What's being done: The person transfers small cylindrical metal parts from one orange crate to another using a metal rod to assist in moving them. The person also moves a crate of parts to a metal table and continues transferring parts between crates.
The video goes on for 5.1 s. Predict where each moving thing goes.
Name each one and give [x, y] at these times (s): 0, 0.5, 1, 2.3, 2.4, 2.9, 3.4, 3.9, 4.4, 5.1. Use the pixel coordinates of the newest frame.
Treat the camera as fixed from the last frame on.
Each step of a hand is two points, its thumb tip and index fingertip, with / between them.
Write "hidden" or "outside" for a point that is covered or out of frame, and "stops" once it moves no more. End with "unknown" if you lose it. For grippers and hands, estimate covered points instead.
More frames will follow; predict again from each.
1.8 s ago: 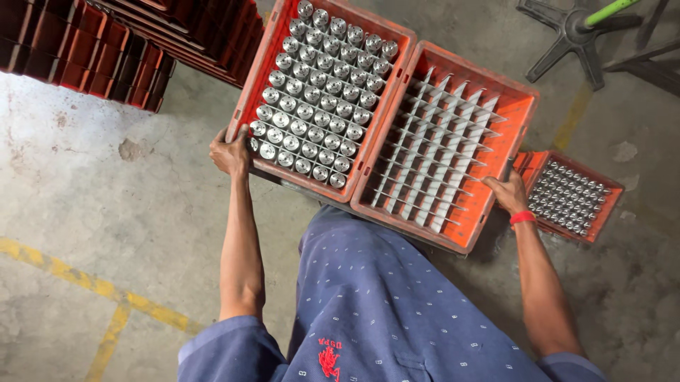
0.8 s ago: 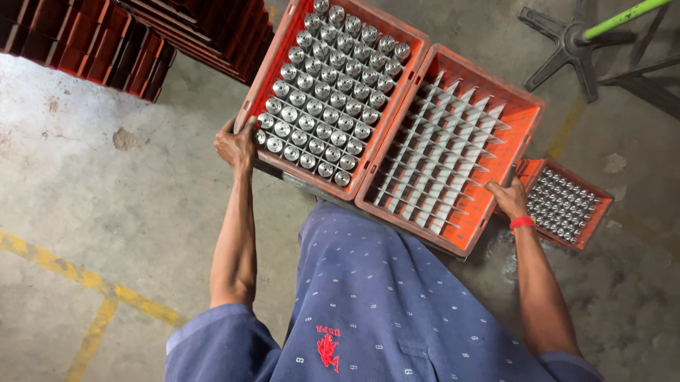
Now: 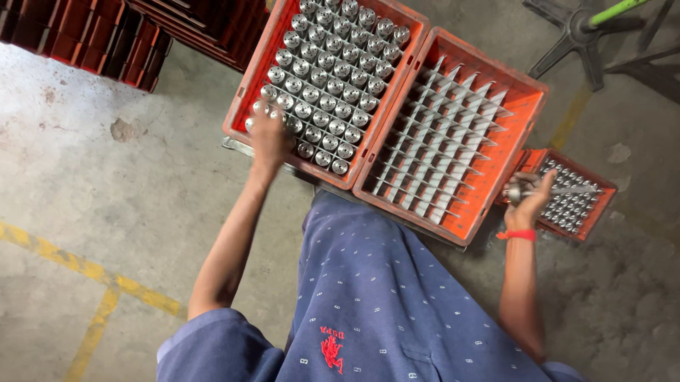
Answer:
metal rod tool with round pinned head: [537, 191] [420, 194] [411, 196] [462, 190] [461, 190] [438, 192] [436, 195] [452, 191] [447, 193] [442, 191]
small metal cylinder: [340, 167] [340, 167] [347, 165] [385, 191] [373, 186] stops
small metal cylinder: [345, 151] [345, 151] [345, 151] [345, 151] [345, 151] [345, 151] [337, 146] [405, 202] [398, 204] [388, 190]
left hand: [288, 125]/[283, 99] [335, 166]/[355, 166] [341, 178]/[348, 161] [378, 203]/[376, 181] [360, 198]/[364, 181] [326, 170]/[330, 156] [342, 159]/[337, 136] [408, 212]/[402, 196] [404, 214]/[396, 196] [341, 155]/[341, 140]
right hand: [552, 161]/[522, 168] [408, 194]/[398, 186] [387, 203]/[395, 185] [438, 204]/[441, 185] [436, 203]/[441, 185] [414, 202]/[420, 185] [414, 205]/[420, 187] [428, 206]/[432, 183] [428, 207]/[430, 188] [419, 199]/[424, 185]

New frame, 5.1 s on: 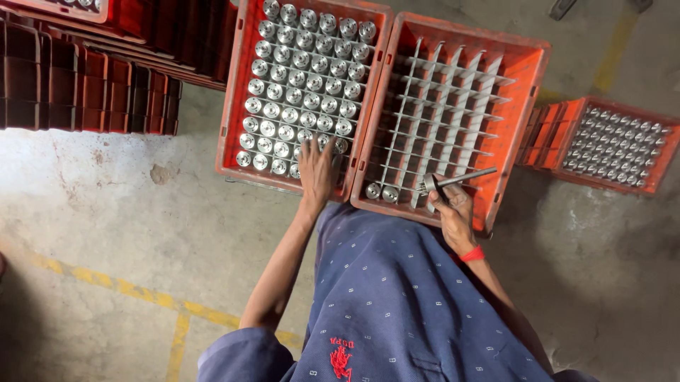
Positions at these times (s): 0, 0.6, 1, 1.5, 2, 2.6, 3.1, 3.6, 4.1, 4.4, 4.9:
metal rod tool with round pinned head: [454, 179] [458, 184] [468, 187] [485, 181] [467, 189] [454, 188] [463, 185] [481, 181] [471, 188] [460, 182] [452, 181]
small metal cylinder: [340, 145] [344, 142] [425, 202] [414, 199] [409, 196] stops
small metal cylinder: [343, 127] [343, 127] [343, 127] [343, 127] [343, 127] [333, 128] [420, 202] [418, 199] [426, 199] stops
small metal cylinder: [347, 108] [347, 108] [347, 108] [347, 108] [347, 108] [347, 108] [347, 108] [347, 108] [347, 108] [347, 108] [377, 158]
left hand: [342, 163]/[339, 147] [367, 145]/[360, 143] [429, 212]/[422, 197] [404, 209]/[411, 191] [342, 152]/[342, 140] [354, 136]/[352, 131] [426, 210]/[420, 196] [405, 209]/[418, 191] [355, 155]/[358, 141] [357, 112]/[343, 91] [395, 165]/[387, 161]
right hand: [429, 193]/[434, 176] [434, 200]/[438, 179] [442, 208]/[447, 181] [461, 195]/[463, 178] [444, 201]/[447, 184] [431, 200]/[436, 181] [439, 205]/[443, 179] [457, 195]/[460, 178] [448, 198]/[452, 182] [437, 195]/[442, 178] [429, 197]/[432, 178]

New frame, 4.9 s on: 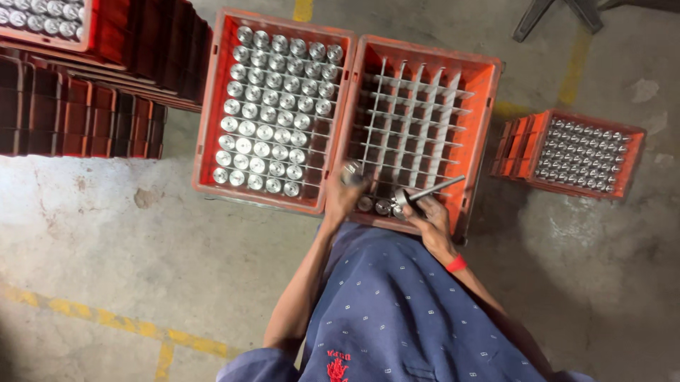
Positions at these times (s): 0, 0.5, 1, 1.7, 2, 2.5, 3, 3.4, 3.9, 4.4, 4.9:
metal rod tool with round pinned head: [425, 192] [435, 202] [463, 197] [439, 197] [437, 200] [427, 190] [468, 195] [477, 199] [458, 205] [442, 205] [420, 192]
small metal cylinder: [352, 173] [404, 219] [417, 214] hidden hidden hidden hidden [417, 215] stops
small metal cylinder: [324, 107] [324, 107] [324, 107] [324, 107] [314, 127] [389, 208] [416, 215] [433, 219] stops
small metal cylinder: [327, 90] [327, 90] [327, 90] [327, 90] [327, 90] [327, 90] [327, 90] [327, 90] [327, 90] [313, 110] [384, 211]
left hand: [370, 179]/[362, 176] [413, 232]/[406, 214] [397, 227]/[413, 218] [339, 110]/[325, 91] [320, 124]/[326, 115] [393, 217]/[387, 204] [422, 230]/[414, 206] [401, 218]/[412, 209] [333, 96]/[319, 74] [324, 118]/[323, 107] [392, 223]/[387, 206]
right hand: [404, 209]/[407, 190] [417, 223]/[417, 199] [440, 211]/[443, 194] [418, 210]/[423, 193] [416, 212]/[419, 196] [405, 209]/[408, 187] [446, 210]/[449, 191] [453, 211]/[456, 196] [435, 216]/[438, 201] [418, 215]/[424, 199] [399, 214]/[400, 188]

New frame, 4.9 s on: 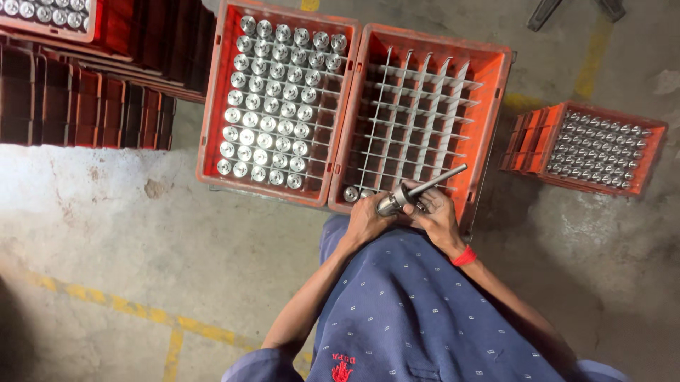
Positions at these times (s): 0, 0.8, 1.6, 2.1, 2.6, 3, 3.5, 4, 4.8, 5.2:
metal rod tool with round pinned head: [425, 186] [445, 187] [423, 188] [429, 196] [461, 186] [445, 191] [433, 186] [435, 175] [438, 189] [438, 187]
small metal cylinder: [389, 205] [355, 178] stops
small metal cylinder: [297, 164] [297, 164] [293, 168] [395, 211] [376, 188] [372, 180] stops
small metal cylinder: [294, 181] [294, 181] [294, 181] [294, 181] [294, 181] [294, 181] [291, 182] [379, 185] [406, 206] [399, 205]
left hand: [396, 217]/[392, 199] [346, 194]/[353, 176] [320, 174]/[308, 170] [401, 226]/[398, 211] [366, 205]/[375, 178] [332, 192]/[335, 179] [298, 194]/[284, 180] [381, 193]/[377, 175] [410, 217]/[403, 198] [404, 220]/[394, 199]
right hand: [404, 208]/[405, 181] [423, 201]/[426, 183] [402, 203]/[406, 185] [409, 217]/[410, 190] [434, 199]/[439, 180] [422, 203]/[426, 186] [412, 202]/[416, 183] [410, 194]/[415, 174] [417, 208]/[420, 186] [423, 200]/[423, 186]

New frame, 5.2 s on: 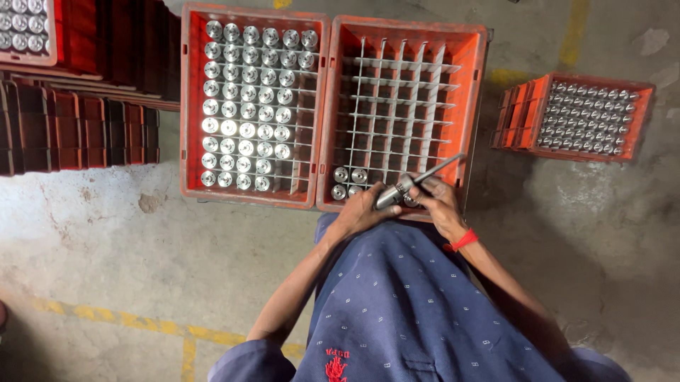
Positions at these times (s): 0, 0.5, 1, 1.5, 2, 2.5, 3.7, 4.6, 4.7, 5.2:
metal rod tool with round pinned head: [426, 174] [441, 173] [436, 183] [427, 171] [464, 167] [452, 178] [424, 184] [450, 184] [444, 181] [422, 178]
small metal cylinder: [388, 197] [377, 176] stops
small metal cylinder: [282, 152] [282, 152] [274, 156] [387, 192] [397, 190] [395, 177] stops
small metal cylinder: [282, 134] [282, 134] [282, 134] [282, 134] [282, 134] [282, 134] [393, 201] [416, 180] stops
small metal cylinder: [262, 167] [262, 167] [262, 167] [262, 167] [262, 167] [262, 167] [262, 167] [262, 167] [259, 166] [244, 164]
left hand: [395, 211]/[384, 191] [308, 176]/[308, 157] [290, 165]/[274, 148] [390, 201]/[383, 186] [397, 205]/[395, 178] [318, 166]/[314, 157] [402, 212]/[398, 193] [292, 174]/[289, 161] [274, 170]/[261, 154] [268, 170]/[250, 154]
right hand: [412, 190]/[411, 174] [422, 184]/[421, 173] [415, 196]/[414, 180] [406, 191]/[407, 171] [441, 184]/[443, 167] [432, 191]/[433, 177] [406, 204]/[408, 179] [428, 198]/[430, 182] [422, 197]/[424, 179] [400, 197]/[402, 177]

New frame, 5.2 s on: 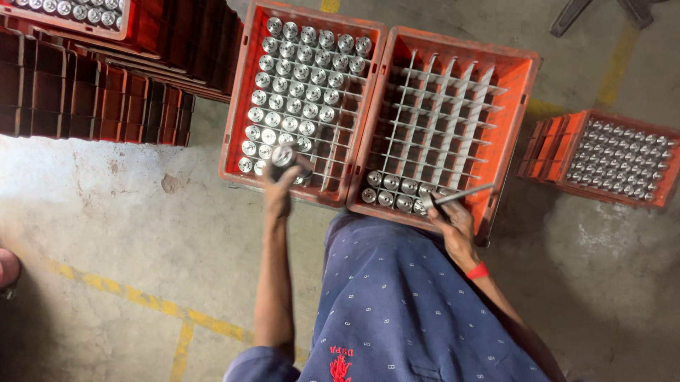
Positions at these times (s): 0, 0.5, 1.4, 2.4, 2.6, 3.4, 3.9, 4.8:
metal rod tool with round pinned head: [453, 196] [448, 200] [509, 208] [444, 189] [453, 192] [492, 193] [470, 199] [453, 188]
small metal cylinder: [284, 158] [411, 214] [463, 201] [463, 201] hidden hidden hidden hidden
small metal cylinder: [296, 177] [296, 177] [296, 177] [369, 181] [409, 207] [383, 172] [377, 162] [377, 162]
small metal cylinder: [304, 144] [304, 144] [304, 144] [304, 144] [304, 144] [304, 144] [304, 144] [409, 205]
left hand: [306, 166]/[290, 149] [418, 225]/[412, 207] [393, 202]/[404, 187] [377, 190]/[375, 176] [413, 220]/[412, 201] [381, 187]/[378, 163] [311, 155]/[302, 137] [418, 219]/[412, 203]
right hand: [429, 212]/[432, 193] [428, 218]/[432, 195] [484, 215]/[489, 201] [423, 206]/[426, 187] [428, 210]/[433, 188] [464, 203]/[468, 190] [446, 209]/[450, 193] [429, 207]/[434, 187]

